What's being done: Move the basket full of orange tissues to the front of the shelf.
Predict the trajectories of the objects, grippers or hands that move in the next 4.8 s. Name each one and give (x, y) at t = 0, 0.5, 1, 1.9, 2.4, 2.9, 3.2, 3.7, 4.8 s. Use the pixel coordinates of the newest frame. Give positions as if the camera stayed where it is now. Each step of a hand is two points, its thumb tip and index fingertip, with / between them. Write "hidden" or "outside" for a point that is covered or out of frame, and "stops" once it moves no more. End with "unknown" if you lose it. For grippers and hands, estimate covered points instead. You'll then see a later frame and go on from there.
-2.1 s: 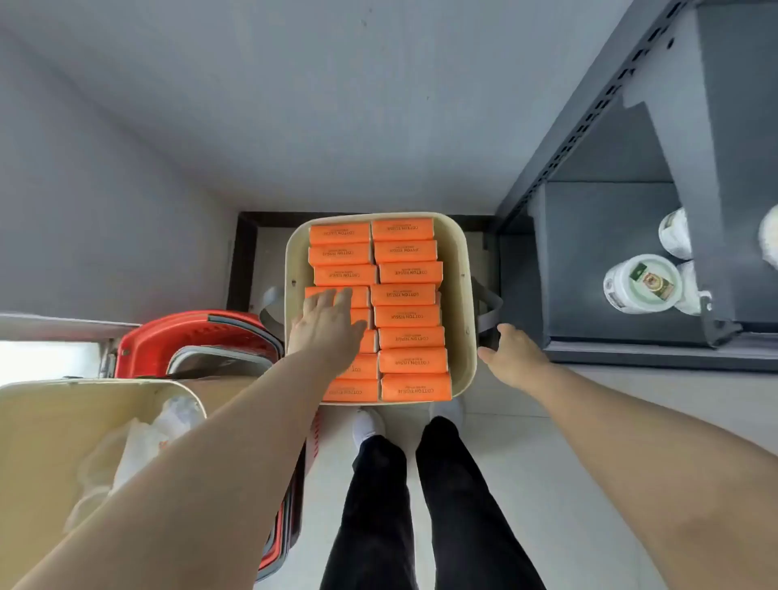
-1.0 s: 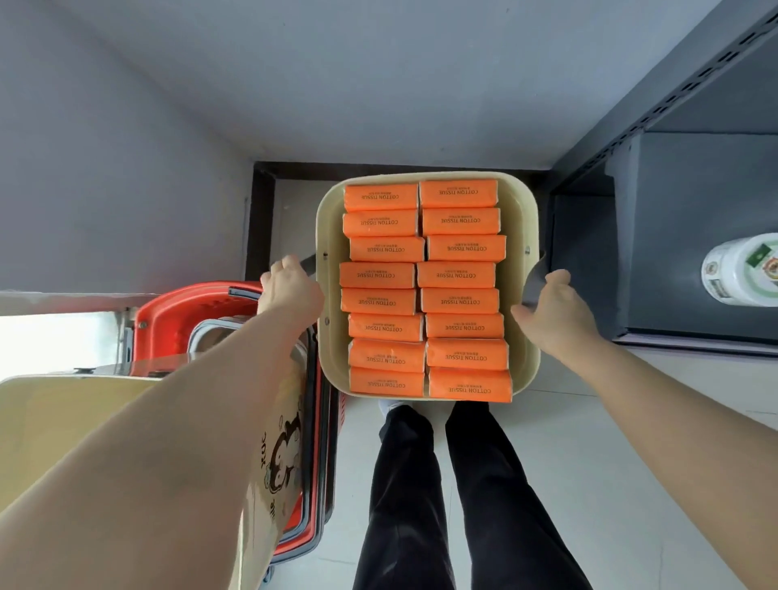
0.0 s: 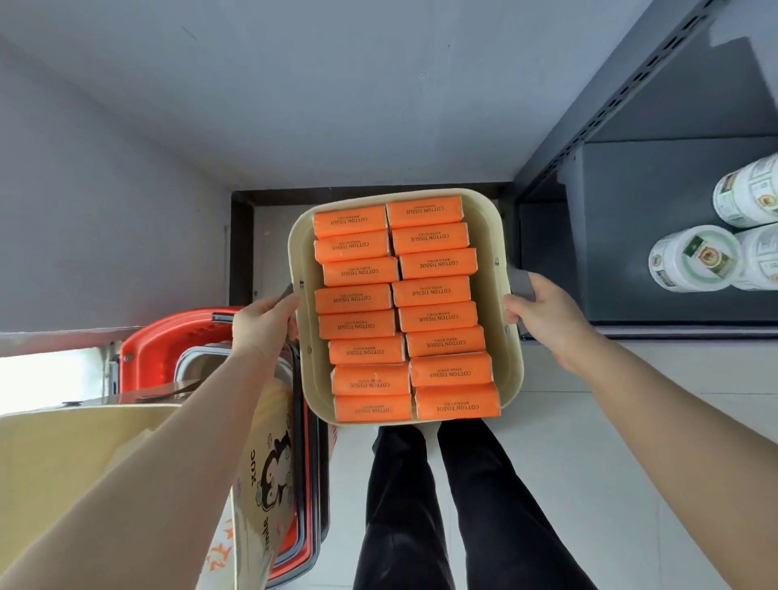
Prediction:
beige basket with gray handles: (406, 307) (486, 407) outside outside outside outside outside outside outside
left hand: (296, 299)/(302, 311) (359, 384)/(350, 369) (567, 535)/(554, 514) outside outside outside outside outside unknown
right hand: (505, 297)/(506, 282) (614, 419)/(624, 394) outside outside outside outside outside outside unknown

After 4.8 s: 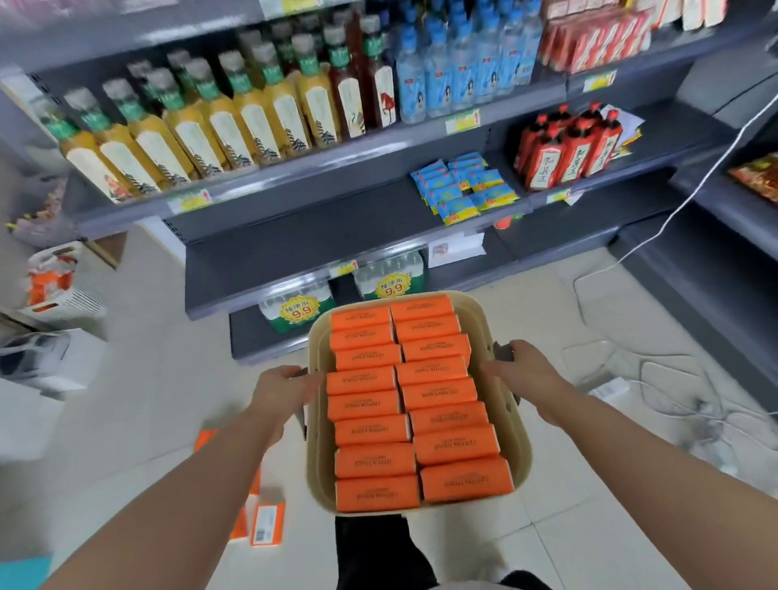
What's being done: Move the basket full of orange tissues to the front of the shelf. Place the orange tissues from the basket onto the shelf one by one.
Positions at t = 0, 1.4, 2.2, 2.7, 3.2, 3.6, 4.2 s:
beige basket with gray handles: (417, 404) (427, 311) stops
left hand: (322, 378)/(314, 388) (385, 284)/(373, 291) (377, 283)/(370, 285) (377, 287)/(367, 289) (370, 291)/(360, 288) (387, 265)/(384, 259) (390, 269)/(388, 261)
right hand: (480, 362)/(492, 360) (448, 262)/(460, 264) (452, 267)/(459, 263) (449, 258)/(456, 260) (445, 267)/(442, 256) (420, 264)/(411, 256) (433, 278)/(422, 272)

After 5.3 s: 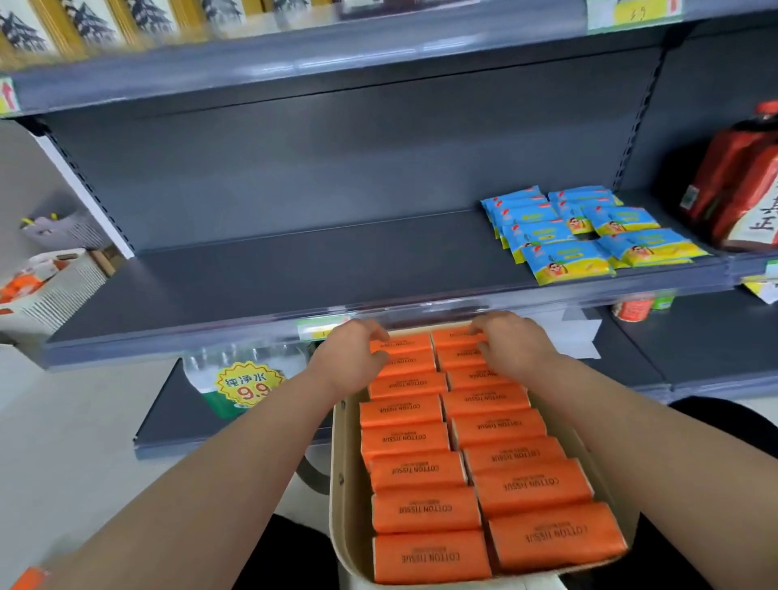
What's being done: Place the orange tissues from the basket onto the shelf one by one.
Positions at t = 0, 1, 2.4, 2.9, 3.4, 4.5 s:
orange tissue pack: (400, 344) (408, 340) (417, 344) (420, 315) (415, 243) (454, 191)
orange tissue pack: (464, 336) (462, 323) (480, 346) (490, 323) (477, 246) (471, 244)
left hand: (383, 346)/(387, 330) (395, 335)/(406, 330) (409, 342)/(411, 301) (410, 315)/(406, 283) (405, 238)/(408, 218) (431, 190)/(444, 168)
right hand: (483, 339)/(467, 327) (472, 316)/(473, 317) (495, 352)/(480, 322) (509, 325)/(491, 294) (497, 250)/(479, 223) (493, 252)/(474, 221)

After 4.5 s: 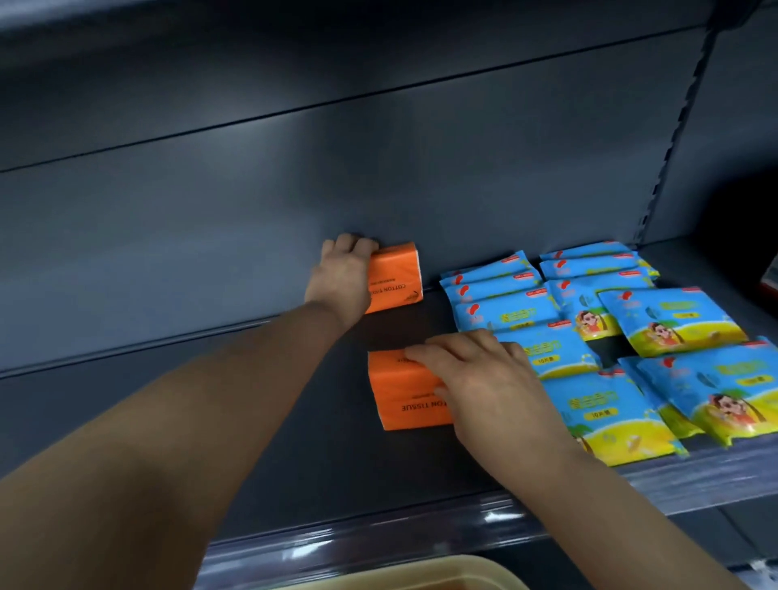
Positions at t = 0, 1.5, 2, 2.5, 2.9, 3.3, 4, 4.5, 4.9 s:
orange tissue pack: (389, 279) (378, 260) stops
orange tissue pack: (413, 388) (382, 294) stops
orange tissue pack: outside outside outside outside outside outside outside outside (267, 465)
orange tissue pack: outside outside outside outside outside outside outside outside (442, 455)
left hand: (352, 278)/(372, 240) (279, 394)/(289, 339) outside outside outside outside outside outside/(191, 569) (228, 462)/(239, 407)
right hand: (452, 403)/(412, 355) (392, 452)/(375, 391) outside outside outside outside outside outside/(440, 575) (501, 483)/(443, 419)

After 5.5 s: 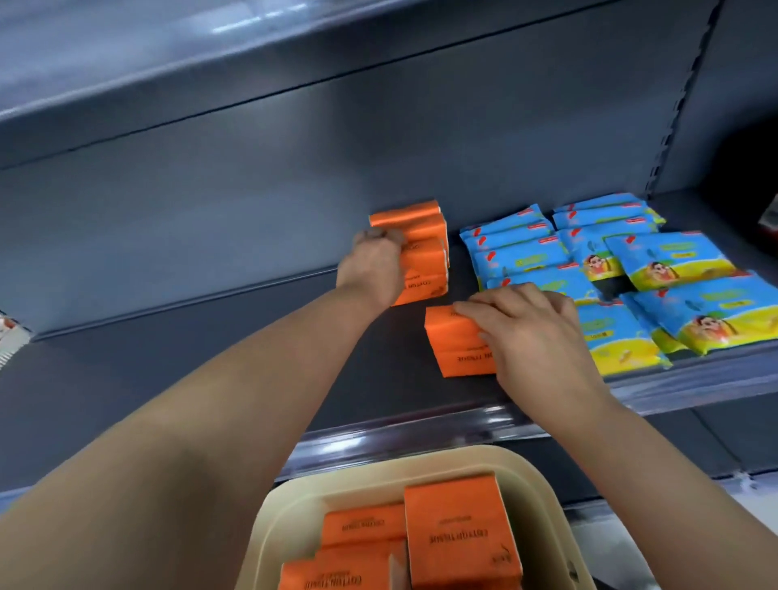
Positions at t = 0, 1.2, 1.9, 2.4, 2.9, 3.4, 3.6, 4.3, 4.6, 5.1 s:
orange tissue pack: (415, 273) (413, 243) stops
orange tissue pack: (463, 341) (410, 281) (416, 284) stops
orange tissue pack: (361, 553) (361, 553) (361, 553) (361, 553) (361, 553) (354, 552) (359, 551) (341, 395) (384, 366) (429, 315)
orange tissue pack: (459, 530) (459, 530) (459, 530) (453, 524) (448, 524) (455, 538) (463, 545) (496, 403) (492, 370) (488, 360)
left hand: (389, 263)/(398, 235) (334, 286)/(341, 250) (331, 384)/(348, 342) (318, 470)/(338, 433) (329, 513)/(344, 481) (331, 574)/(344, 540) (346, 572)/(350, 517) (294, 397)/(295, 353) (350, 355)/(357, 320) (399, 300)/(409, 266)
right hand: (495, 345)/(460, 305) (429, 264)/(405, 240) (450, 412)/(419, 380) (473, 558)/(448, 483) (456, 538)/(439, 479) (472, 564)/(441, 502) (472, 579)/(445, 506) (527, 438)/(509, 374) (540, 398)/(502, 336) (532, 376)/(498, 323)

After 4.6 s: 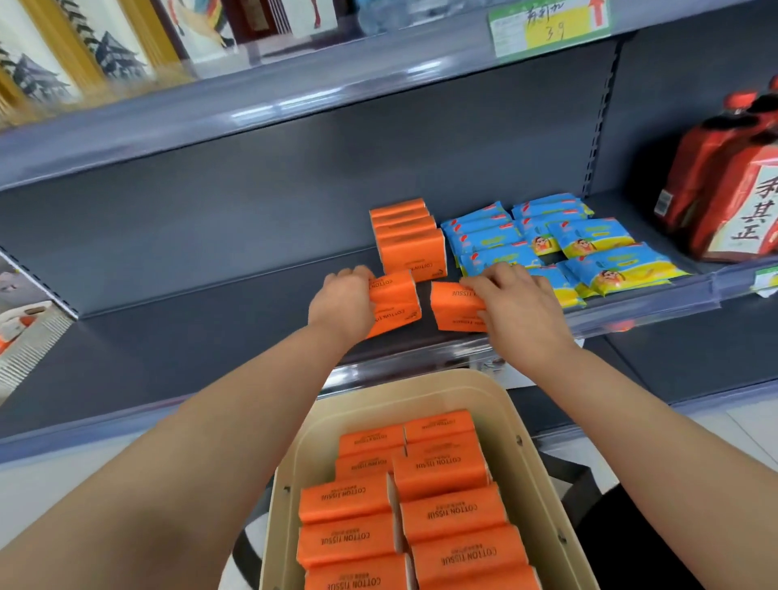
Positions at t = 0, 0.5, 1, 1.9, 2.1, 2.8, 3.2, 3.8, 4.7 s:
orange tissue pack: (388, 304) (418, 275) (410, 252) stops
orange tissue pack: (462, 307) (460, 309) (442, 303) (421, 284) (424, 272) stops
orange tissue pack: (346, 498) (346, 498) (346, 498) (346, 498) (346, 498) (349, 493) (357, 484) (381, 335) (426, 287)
orange tissue pack: (440, 468) (440, 468) (440, 468) (440, 468) (440, 468) (433, 471) (438, 454) (473, 381) (448, 321)
left hand: (363, 298)/(367, 276) (396, 266)/(402, 243) (380, 257)/(375, 233) (339, 289)/(348, 260) (343, 323)/(352, 296) (362, 469)/(365, 448) (352, 487)/(356, 460) (364, 332)/(360, 304) (405, 280)/(403, 250)
right hand: (492, 319)/(466, 278) (490, 312)/(465, 274) (466, 293)/(441, 263) (433, 283)/(414, 252) (432, 338)/(415, 313) (425, 467)/(412, 438) (439, 443)/(421, 409) (488, 375)/(466, 340) (462, 313)/(440, 282)

